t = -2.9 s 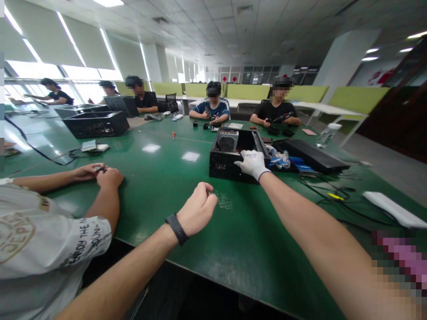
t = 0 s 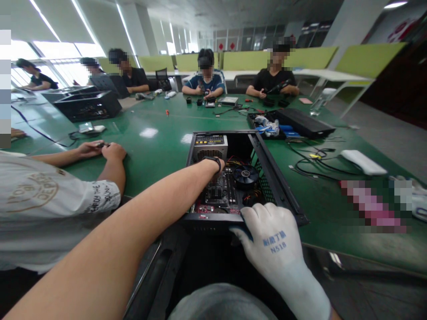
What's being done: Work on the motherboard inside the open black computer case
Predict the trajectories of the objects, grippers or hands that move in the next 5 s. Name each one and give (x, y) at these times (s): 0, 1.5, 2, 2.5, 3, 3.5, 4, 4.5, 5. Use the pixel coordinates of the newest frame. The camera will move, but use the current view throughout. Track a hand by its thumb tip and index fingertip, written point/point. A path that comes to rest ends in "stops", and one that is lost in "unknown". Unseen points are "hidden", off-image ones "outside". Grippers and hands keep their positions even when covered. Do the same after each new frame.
open black computer case: (235, 181) (235, 181) (235, 182) (234, 182) (232, 173) (228, 130) (226, 120) (225, 127) (230, 152)
left hand: (218, 187)/(217, 177) (219, 183)/(216, 174) (220, 183)/(217, 174) (223, 184)/(219, 175) (231, 159)/(227, 154) (216, 143)/(212, 150) (205, 160)/(204, 163) (210, 158)/(210, 154) (217, 149)/(216, 144)
right hand: (239, 226)/(246, 221) (239, 225)/(246, 222) (238, 225)/(245, 220) (239, 224)/(246, 220) (235, 207)/(244, 202) (229, 141)/(235, 135) (228, 126)/(232, 120) (226, 134)/(232, 129) (229, 171)/(237, 165)

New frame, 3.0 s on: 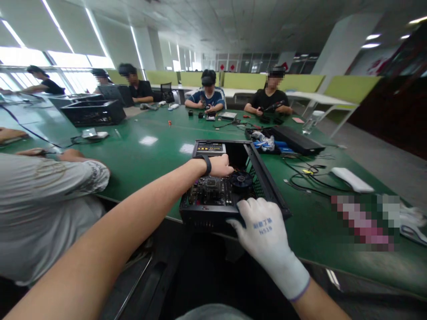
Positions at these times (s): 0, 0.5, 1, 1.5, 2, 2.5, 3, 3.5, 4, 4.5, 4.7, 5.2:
open black computer case: (231, 185) (228, 144) (226, 134) (225, 141) (230, 165) (236, 188) (243, 192) stops
left hand: (230, 171)/(226, 167) (217, 155)/(213, 162) (206, 171)/(204, 174) (210, 169)/(211, 165) (218, 161)/(216, 156) (218, 189)/(219, 180) (218, 192)/(221, 185) stops
right hand: (233, 217)/(242, 213) (228, 154)/(234, 148) (228, 139)/(231, 135) (225, 147)/(231, 143) (228, 182)/(236, 177) (237, 221)/(245, 216) (244, 233)/(250, 229) stops

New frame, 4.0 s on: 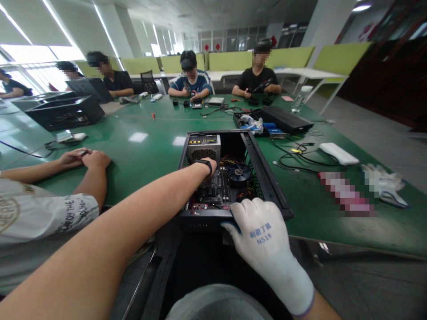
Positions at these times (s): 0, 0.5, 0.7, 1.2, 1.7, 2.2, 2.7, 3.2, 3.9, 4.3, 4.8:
open black computer case: (228, 180) (228, 179) (227, 179) (227, 179) (226, 179) (227, 178) (227, 179) (227, 179) (226, 180) (217, 155) (210, 129)
left hand: (208, 185)/(210, 173) (209, 185)/(209, 173) (207, 184)/(208, 173) (207, 185)/(208, 174) (208, 186)/(208, 175) (208, 187)/(209, 175) (209, 186)/(210, 174) (209, 186)/(210, 176) (226, 168)/(217, 165) (210, 130)/(208, 140) (196, 153)/(196, 160)
right hand: (229, 222)/(235, 215) (229, 220)/(236, 215) (230, 220)/(236, 216) (230, 221)/(236, 216) (230, 221)/(236, 215) (229, 220)/(236, 214) (230, 220)/(236, 214) (230, 220)/(235, 214) (228, 219)/(237, 215) (216, 173)/(225, 166) (211, 135)/(215, 128)

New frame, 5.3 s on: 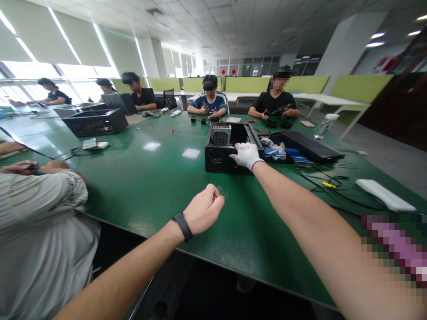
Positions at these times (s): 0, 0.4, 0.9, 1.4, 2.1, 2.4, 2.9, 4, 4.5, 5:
open black computer case: (233, 148) (239, 163) (250, 202) (262, 225) stops
left hand: (221, 196)/(218, 200) (223, 180)/(223, 176) (236, 202)/(235, 195) (230, 214)/(235, 207) (227, 218)/(230, 203) stops
right hand: (233, 155)/(237, 149) (235, 179)/(245, 173) (254, 238)/(264, 228) (270, 287)/(280, 279) (269, 286)/(279, 280) (269, 286)/(278, 280) (270, 286)/(280, 281) (270, 285)/(280, 280) (269, 285)/(279, 279) (270, 286)/(277, 276)

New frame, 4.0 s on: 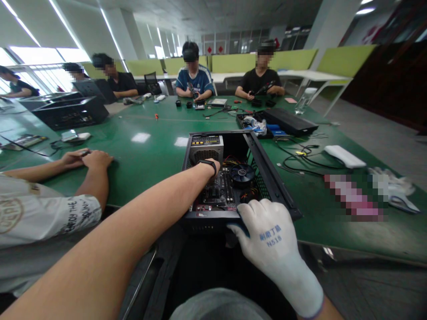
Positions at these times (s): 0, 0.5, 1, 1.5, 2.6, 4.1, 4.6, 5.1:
open black computer case: (231, 181) (231, 181) (232, 181) (231, 181) (223, 152) (222, 159) (225, 178) (227, 178)
left hand: (212, 185)/(213, 175) (211, 187)/(214, 175) (210, 187)/(214, 175) (210, 186)/(212, 175) (212, 132)/(211, 141) (215, 156)/(213, 151) (207, 179)/(211, 174) (206, 183)/(210, 174)
right hand: (235, 222)/(242, 217) (235, 221)/(242, 216) (236, 222)/(241, 215) (236, 221)/(241, 215) (224, 166)/(232, 160) (223, 181)/(231, 174) (230, 218)/(236, 211) (229, 217)/(237, 212)

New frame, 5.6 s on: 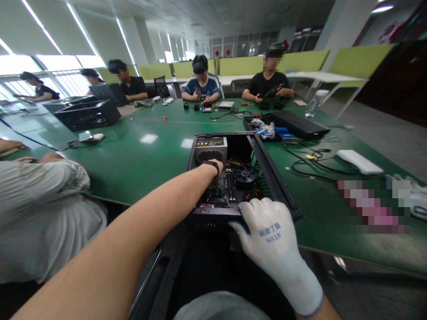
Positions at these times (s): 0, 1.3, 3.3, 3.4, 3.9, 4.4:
open black computer case: (235, 181) (235, 181) (231, 180) (230, 178) (224, 137) (222, 126)
right hand: (236, 220)/(244, 215) (235, 220)/(242, 214) (232, 212)/(243, 207) (231, 208)/(242, 203) (221, 147)/(228, 140) (222, 131)/(226, 125)

